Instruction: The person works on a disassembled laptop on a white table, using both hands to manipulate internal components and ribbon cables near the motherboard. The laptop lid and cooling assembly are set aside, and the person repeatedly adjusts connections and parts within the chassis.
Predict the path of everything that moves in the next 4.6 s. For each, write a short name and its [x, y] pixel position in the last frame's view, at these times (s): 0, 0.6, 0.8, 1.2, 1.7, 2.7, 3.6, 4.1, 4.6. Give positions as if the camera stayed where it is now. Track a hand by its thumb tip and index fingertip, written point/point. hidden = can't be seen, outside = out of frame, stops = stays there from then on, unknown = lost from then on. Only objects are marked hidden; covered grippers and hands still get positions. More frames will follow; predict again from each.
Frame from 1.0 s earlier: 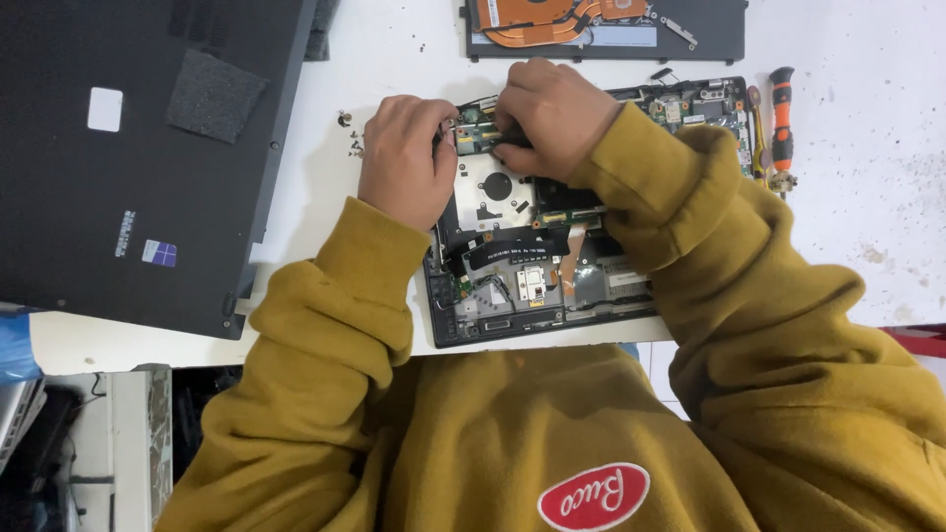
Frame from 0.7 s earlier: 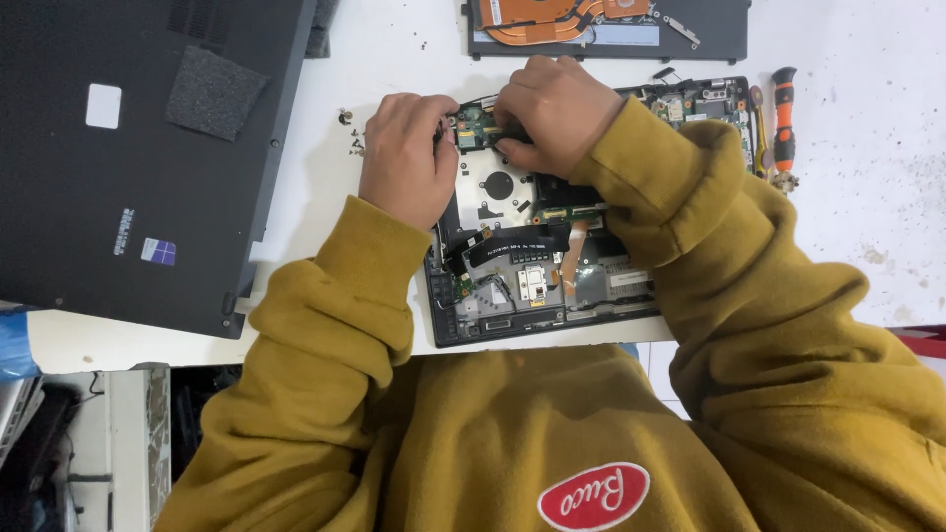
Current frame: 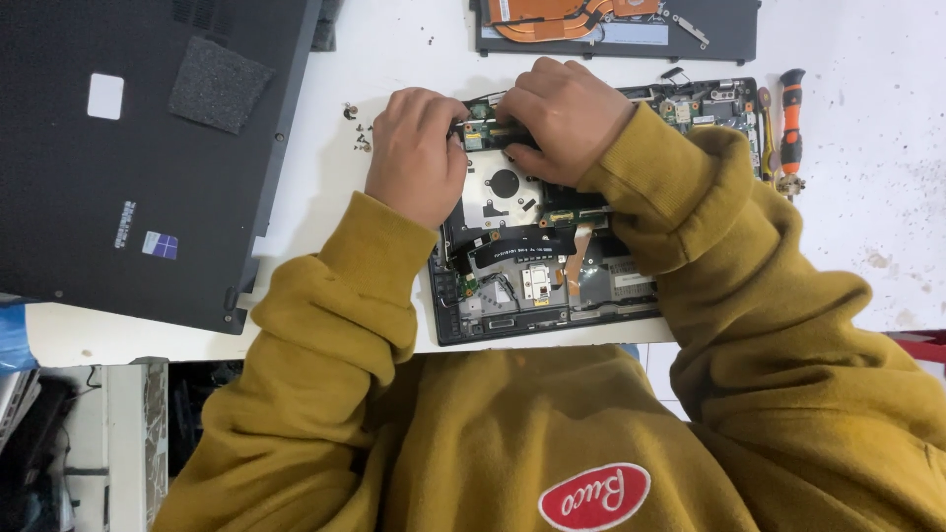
left hand: [449, 137]/[463, 119] [445, 147]/[468, 131] [447, 147]/[468, 139] [443, 149]/[464, 157] [457, 153]/[474, 143] [456, 154]/[475, 138] [449, 149]/[466, 148] [445, 142]/[469, 134] [445, 146]/[472, 132]
right hand: [513, 151]/[507, 118] [488, 104]/[492, 109] [487, 106]/[489, 110] [488, 111]/[485, 116] [483, 113]/[487, 117] [484, 96]/[494, 121] [484, 118]/[481, 117] stops

